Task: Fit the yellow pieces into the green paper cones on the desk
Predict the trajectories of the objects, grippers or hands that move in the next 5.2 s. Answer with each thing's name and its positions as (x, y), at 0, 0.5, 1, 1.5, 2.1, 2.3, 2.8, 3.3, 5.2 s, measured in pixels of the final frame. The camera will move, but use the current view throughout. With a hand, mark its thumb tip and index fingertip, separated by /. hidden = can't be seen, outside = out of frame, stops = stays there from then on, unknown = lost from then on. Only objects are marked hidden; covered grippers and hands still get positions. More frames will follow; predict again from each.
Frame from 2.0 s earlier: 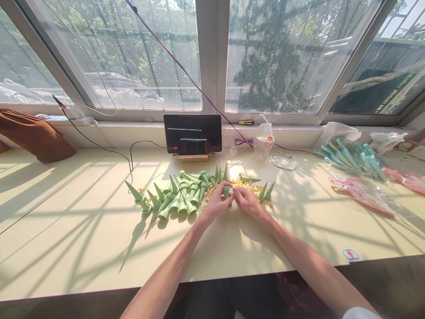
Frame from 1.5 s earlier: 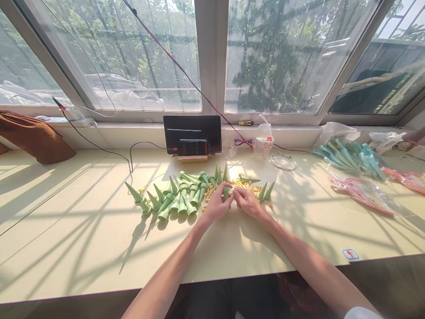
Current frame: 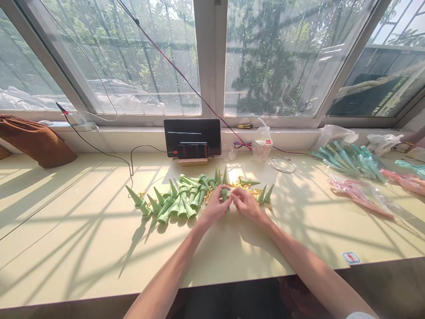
right hand: (232, 195)/(232, 199) (233, 196)/(235, 202) (233, 195)/(238, 203) (233, 196)/(234, 202) (233, 195)/(239, 204) (233, 194)/(238, 204) (232, 197)/(232, 202) (233, 196)/(235, 203) unknown

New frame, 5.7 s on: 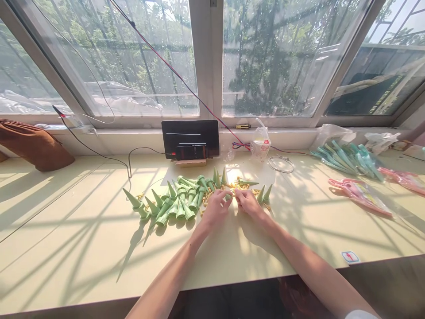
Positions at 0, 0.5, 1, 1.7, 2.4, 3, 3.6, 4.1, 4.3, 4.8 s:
green paper cone: (226, 197) (224, 194) (192, 193) (142, 192) (145, 195) (146, 196) (155, 191) stops
green paper cone: (132, 199) (132, 199) (132, 199) (132, 199) (132, 199) (135, 200) (145, 199) stops
left hand: (231, 199)/(235, 196) (229, 196)/(229, 199) (196, 201)/(193, 207) (153, 194)/(150, 197) (153, 198)/(148, 198) (160, 208)/(145, 202) (166, 208)/(161, 201) unknown

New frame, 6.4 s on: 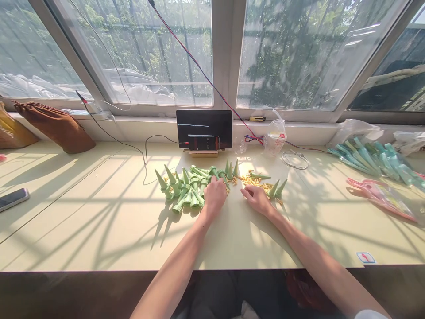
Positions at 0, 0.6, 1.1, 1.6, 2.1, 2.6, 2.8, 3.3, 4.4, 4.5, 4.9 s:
bunch of green paper cones: (202, 175) (202, 175) (202, 175) (202, 175) (202, 175) (202, 175) (202, 175) (202, 175) (208, 184) (210, 184) (215, 187)
left hand: (224, 185)/(223, 187) (220, 186)/(223, 188) (224, 185)/(225, 186) (227, 184)/(229, 188) (233, 185)/(234, 192) (232, 184)/(233, 189) (232, 185)/(233, 191) (232, 186)/(234, 191) (214, 172)/(215, 170) (215, 173)/(217, 171) (223, 176)/(225, 174)
right hand: (243, 190)/(250, 198) (242, 190)/(247, 198) (240, 194)/(238, 196) (235, 192)/(233, 193) (235, 191)/(234, 194) (237, 189)/(236, 193) stops

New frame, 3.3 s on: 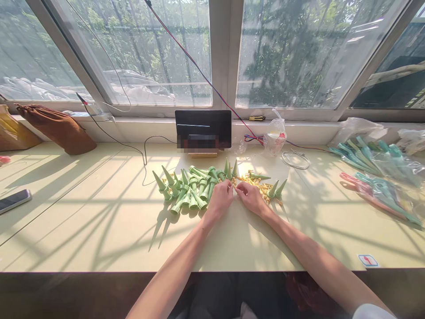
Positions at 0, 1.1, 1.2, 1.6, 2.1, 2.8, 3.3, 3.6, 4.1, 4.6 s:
bunch of green paper cones: (205, 179) (207, 184) (209, 185) (214, 188) (220, 187) (225, 183) (219, 177) stops
left hand: (231, 187)/(233, 191) (213, 173)/(214, 171) (214, 174)/(216, 172) (223, 177)/(225, 174) (228, 178)/(233, 177) (227, 206)/(229, 183) (233, 190)/(231, 187) (229, 191)/(228, 188) (232, 184)/(231, 177) (235, 184)/(233, 177)
right hand: (237, 189)/(237, 191) (237, 189)/(237, 193) (237, 189)/(237, 193) (238, 189)/(237, 192) (237, 188)/(238, 192) (241, 186)/(241, 189) (244, 185)/(240, 179) (243, 185)/(237, 183) (241, 187)/(235, 180) (236, 192)/(231, 187)

